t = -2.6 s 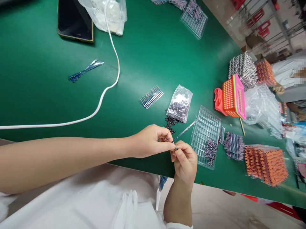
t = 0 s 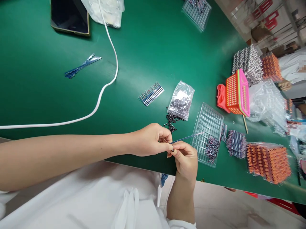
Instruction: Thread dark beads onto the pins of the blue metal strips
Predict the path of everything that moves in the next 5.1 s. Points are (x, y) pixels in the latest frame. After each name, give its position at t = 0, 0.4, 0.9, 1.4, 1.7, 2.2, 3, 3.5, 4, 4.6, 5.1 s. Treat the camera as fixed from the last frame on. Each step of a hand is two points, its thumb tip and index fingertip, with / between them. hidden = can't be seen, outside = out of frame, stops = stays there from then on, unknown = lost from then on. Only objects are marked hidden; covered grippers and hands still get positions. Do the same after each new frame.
thin blue metal strip: (185, 138) (185, 138) (185, 139) (190, 132) (190, 132) (194, 144) (196, 146) (186, 134) (138, 92) (94, 55) (94, 56)
pin with dark bead: (173, 150) (172, 150) (171, 150) (174, 142) (173, 140) (171, 144) (206, 144) hidden hidden hidden hidden
left hand: (173, 148)/(169, 152) (173, 148)/(168, 151) (174, 149)/(167, 150) (175, 144)/(171, 143) (174, 138)/(169, 140) (176, 146)/(164, 146) (177, 145)/(171, 143) (175, 138)/(170, 137) (159, 118)/(159, 119) (83, 67)/(86, 65) (158, 92)/(163, 83)
right hand: (172, 149)/(173, 148) (172, 150)/(173, 149) (172, 149)/(173, 148) (176, 143)/(173, 142) (173, 143)/(171, 142) (171, 147)/(169, 146) (205, 149)/(201, 143) (176, 140)/(173, 133) (175, 139)/(170, 134) (168, 142)/(162, 140) (168, 141)/(162, 140)

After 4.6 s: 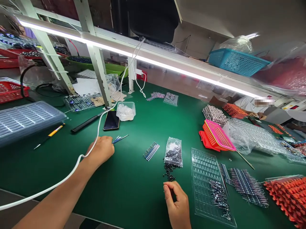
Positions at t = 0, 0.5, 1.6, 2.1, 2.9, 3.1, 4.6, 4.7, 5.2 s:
blue metal strip with pins: (151, 151) (153, 152) (154, 157) (173, 194) (169, 197) (167, 190) (160, 187) stops
left hand: (113, 145)/(114, 143) (155, 148)/(158, 141) (157, 156)/(160, 148) (171, 204)/(172, 208) (176, 190)/(177, 190) (172, 180)/(170, 181) (168, 176)/(166, 174) stops
right hand: (166, 187)/(162, 188) (167, 187)/(163, 189) (168, 186)/(164, 187) (183, 183)/(177, 186) (173, 192)/(171, 196) (175, 194)/(174, 188) (182, 186)/(177, 178) (182, 186)/(177, 179) (178, 187)/(174, 179)

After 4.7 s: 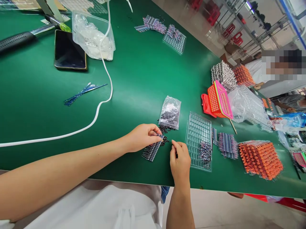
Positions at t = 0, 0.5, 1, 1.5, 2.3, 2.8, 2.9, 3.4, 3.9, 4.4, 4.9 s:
blue metal strip with pins: (153, 149) (152, 149) (152, 151) (161, 154) (163, 154) (163, 154) (163, 154) (162, 155) (160, 158) stops
dark bead: hidden hidden (168, 140) (172, 149) (173, 147) stops
left hand: (163, 140)/(160, 137) (162, 140)/(160, 137) (163, 142)/(162, 140) (167, 150)/(169, 148) (166, 155)/(170, 154) (166, 153)/(169, 153) (166, 154)/(169, 154) (166, 153)/(169, 153) (168, 152)/(168, 148) (167, 151)/(168, 147) (166, 153)/(168, 151)
right hand: (175, 148)/(171, 141) (171, 148)/(168, 141) (170, 141)/(168, 141) (175, 150)/(173, 151) (174, 152)/(173, 148) (173, 151)/(173, 149) stops

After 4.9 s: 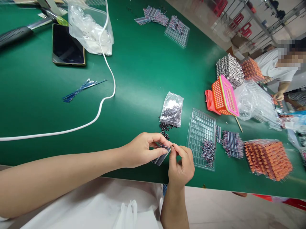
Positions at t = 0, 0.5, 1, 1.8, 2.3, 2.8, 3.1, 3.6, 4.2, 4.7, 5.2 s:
left hand: (167, 151)/(169, 149) (166, 153)/(170, 153) (166, 153)/(170, 153) (167, 156)/(170, 156) (168, 155)/(170, 156) (167, 155)/(171, 156) (167, 154)/(171, 154) (166, 154)/(171, 154) (166, 154)/(170, 155) (168, 152)/(169, 151) (166, 152)/(169, 152)
right hand: (173, 149)/(173, 146) (174, 149)/(174, 148) (174, 150)/(173, 148) (174, 151)/(174, 152) (175, 152)/(175, 151) (174, 151)/(175, 150) (174, 150)/(175, 148) (173, 151)/(173, 148) (173, 151)/(172, 148) (174, 152)/(173, 151) (172, 152)/(170, 151)

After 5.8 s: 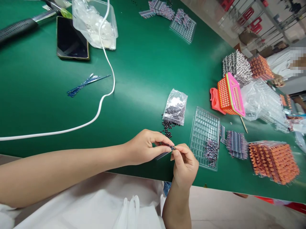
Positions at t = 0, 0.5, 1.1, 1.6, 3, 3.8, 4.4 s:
blue metal strip with pins: (164, 153) (158, 157) (156, 160) (155, 163) (155, 162) (155, 162) (156, 158)
dark bead: (174, 149) (174, 150) (172, 153) (170, 154) (167, 157) (167, 157) (172, 149)
left hand: (170, 149)/(175, 150) (171, 149)/(170, 150) (169, 151)/(167, 154) (167, 152)/(165, 156) (165, 155)/(163, 160) (165, 154)/(162, 160) (170, 149)/(167, 150)
right hand: (175, 150)/(173, 150) (174, 151)/(173, 151) (172, 153)/(172, 154) (170, 154)/(170, 153) (167, 157)/(168, 156) (167, 157)/(167, 156) (177, 150)/(174, 149)

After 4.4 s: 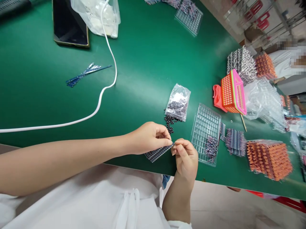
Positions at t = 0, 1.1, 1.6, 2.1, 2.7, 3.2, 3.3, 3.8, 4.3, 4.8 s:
blue metal strip with pins: (158, 153) (163, 153) (162, 148) (159, 137) (159, 137) (159, 137) (159, 138) (160, 139) (164, 143) (164, 144)
dark bead: (174, 144) (174, 148) (218, 151) hidden hidden hidden hidden hidden hidden hidden
left hand: (173, 144)/(169, 145) (173, 149)/(168, 153) (175, 142)/(169, 144) (173, 127)/(167, 129) (172, 128)/(167, 130) (171, 128)/(167, 130) (172, 128)/(167, 130) (172, 129)/(168, 133) (174, 147)/(174, 149) (174, 149)/(175, 150)
right hand: (179, 145)/(176, 144) (176, 148)/(173, 148) (219, 153)/(217, 152) (205, 150)/(205, 146) (179, 141)/(174, 130) (176, 140)/(173, 133) (175, 139)/(172, 133) (175, 135)/(173, 137) (182, 142)/(178, 143) (181, 144)/(181, 141)

